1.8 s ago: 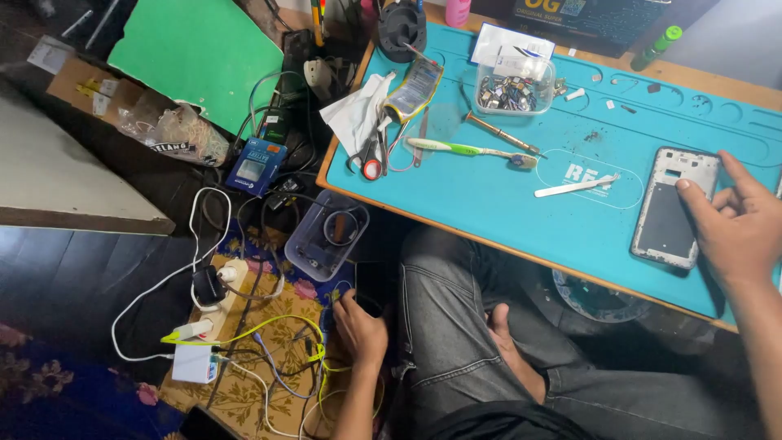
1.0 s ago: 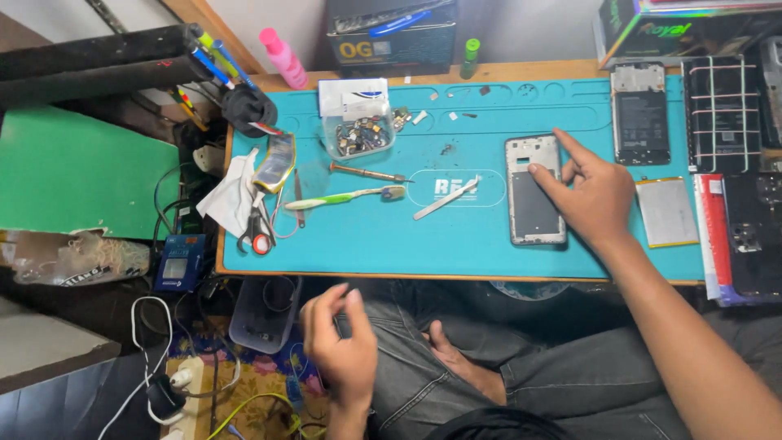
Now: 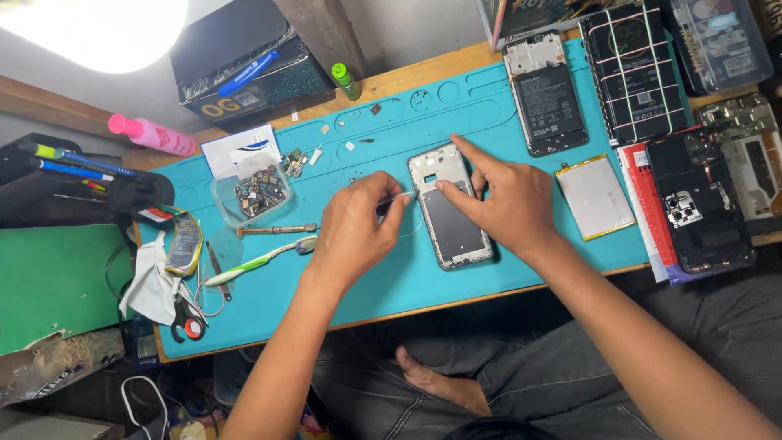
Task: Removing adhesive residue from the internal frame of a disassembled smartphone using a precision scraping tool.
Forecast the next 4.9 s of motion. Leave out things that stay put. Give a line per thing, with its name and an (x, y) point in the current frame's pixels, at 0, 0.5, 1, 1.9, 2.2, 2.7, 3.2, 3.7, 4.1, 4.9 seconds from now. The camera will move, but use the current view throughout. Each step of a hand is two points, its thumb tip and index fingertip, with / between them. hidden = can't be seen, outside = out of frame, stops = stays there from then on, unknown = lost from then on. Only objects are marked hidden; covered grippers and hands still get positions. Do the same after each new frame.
curved metal tweezers: (391, 203) (384, 191) (387, 189) (381, 179) (379, 176) (380, 184) (380, 185) (379, 176) (377, 178) (347, 235)
left hand: (402, 201)/(399, 203) (399, 187)/(395, 192) (399, 187)/(394, 191) (397, 179)/(392, 183) (398, 177)/(393, 181) (398, 186)/(393, 189) (401, 184)/(395, 189) (397, 174)/(391, 180) (399, 180)/(392, 184) (312, 243)/(327, 267)

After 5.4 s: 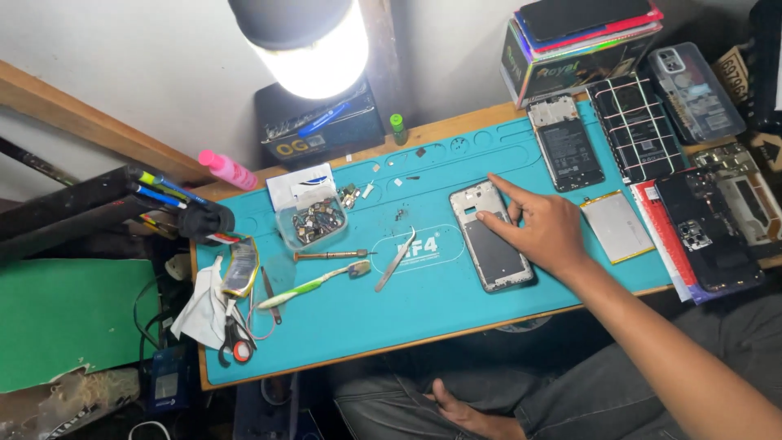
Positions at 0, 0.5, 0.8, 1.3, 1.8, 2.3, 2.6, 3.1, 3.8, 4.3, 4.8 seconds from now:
curved metal tweezers: (396, 260) (396, 260) (396, 260) (404, 246) (433, 233) (438, 225) (434, 221) (433, 221) (437, 219) (430, 213) (431, 214)
left hand: (513, 372)/(518, 354) (527, 371)/(529, 356) (524, 371)/(524, 358) (420, 253)/(409, 242) (441, 232)/(442, 232) (449, 225)/(449, 225) (447, 218)/(445, 218) stops

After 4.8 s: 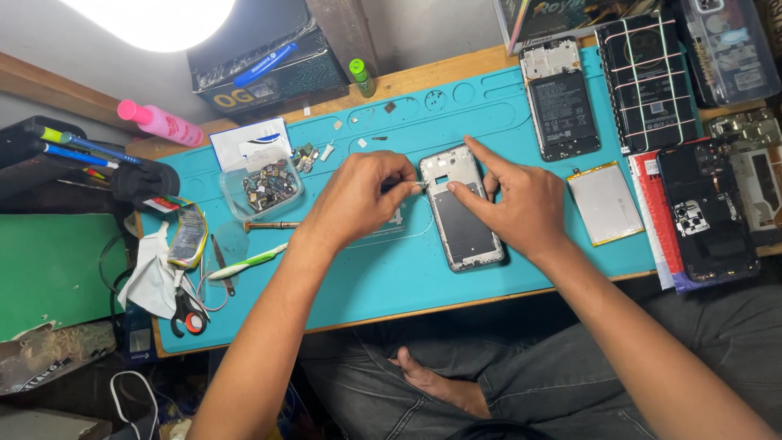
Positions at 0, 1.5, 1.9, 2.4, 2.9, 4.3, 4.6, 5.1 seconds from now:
curved metal tweezers: (397, 185) (395, 183) (404, 199) (403, 198) (404, 201) (401, 195) (399, 184) (407, 200)
left hand: (413, 186)/(414, 188) (413, 194)/(412, 196) (413, 202)/(415, 205) (415, 205)/(417, 203) (416, 203)/(419, 204) (412, 194)/(414, 196) (413, 189)/(415, 191) (415, 204)/(418, 205)

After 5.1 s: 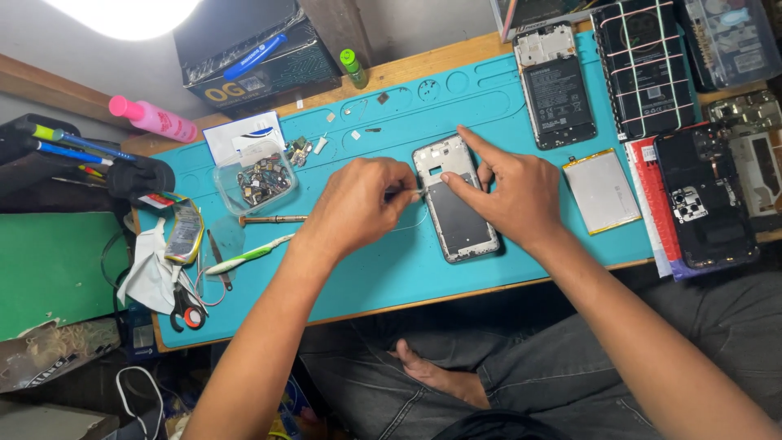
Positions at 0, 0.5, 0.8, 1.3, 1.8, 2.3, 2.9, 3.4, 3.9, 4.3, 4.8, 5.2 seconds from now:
curved metal tweezers: (401, 192) (405, 205) (405, 207) (419, 223) (411, 201) (405, 176) (404, 180) (394, 168) (399, 165) (408, 208) stops
left hand: (407, 195)/(410, 195) (410, 203)/(414, 205) (412, 209)/(414, 210) (417, 222)/(423, 225) (415, 198)/(420, 204) (408, 173)/(414, 180) (408, 177)/(412, 185) (407, 169)/(409, 174) (410, 163)/(414, 167) (417, 206)/(420, 212) (411, 210)/(417, 208) (411, 210)/(418, 209)

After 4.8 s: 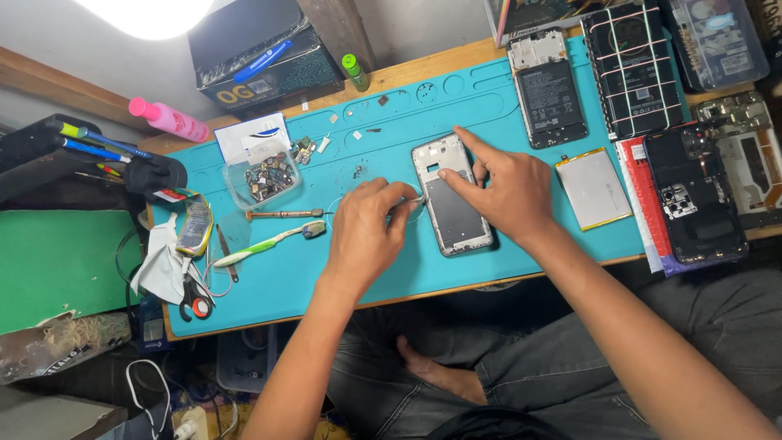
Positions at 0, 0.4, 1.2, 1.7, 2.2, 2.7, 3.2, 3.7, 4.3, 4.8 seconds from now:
curved metal tweezers: (403, 204) (403, 207) (398, 191) (407, 214) (407, 223) (409, 218) (406, 216) (404, 216) (402, 216) (403, 224)
left hand: (409, 205)/(415, 204) (409, 205)/(415, 204) (405, 195)/(412, 193) (410, 214)/(418, 215) (415, 226)/(423, 223) stops

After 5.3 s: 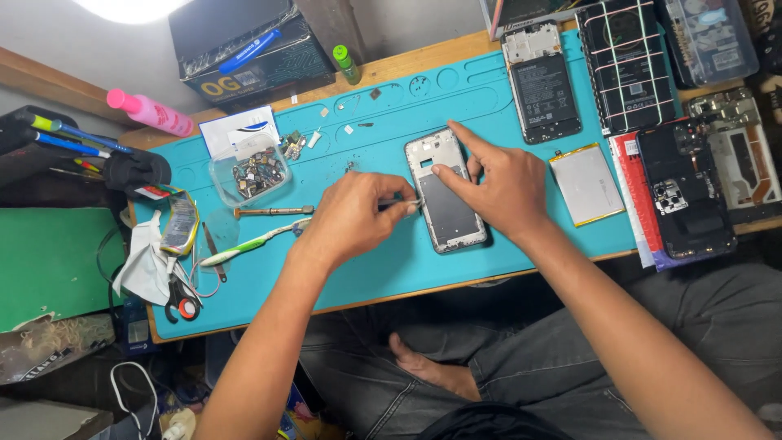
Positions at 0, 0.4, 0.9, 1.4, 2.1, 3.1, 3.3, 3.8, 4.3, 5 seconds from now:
curved metal tweezers: (396, 203) (399, 205) (406, 235) (405, 235) (408, 242) (403, 235) (402, 232) (402, 229) (409, 240) (409, 243)
left hand: (405, 203)/(412, 200) (406, 203)/(413, 199) (416, 234)/(424, 228) (416, 233)/(424, 226) (414, 238)/(423, 234) (415, 238)/(422, 235) (413, 234)/(416, 232) (409, 232)/(409, 233) (411, 238)/(414, 239) (418, 245)/(418, 240)

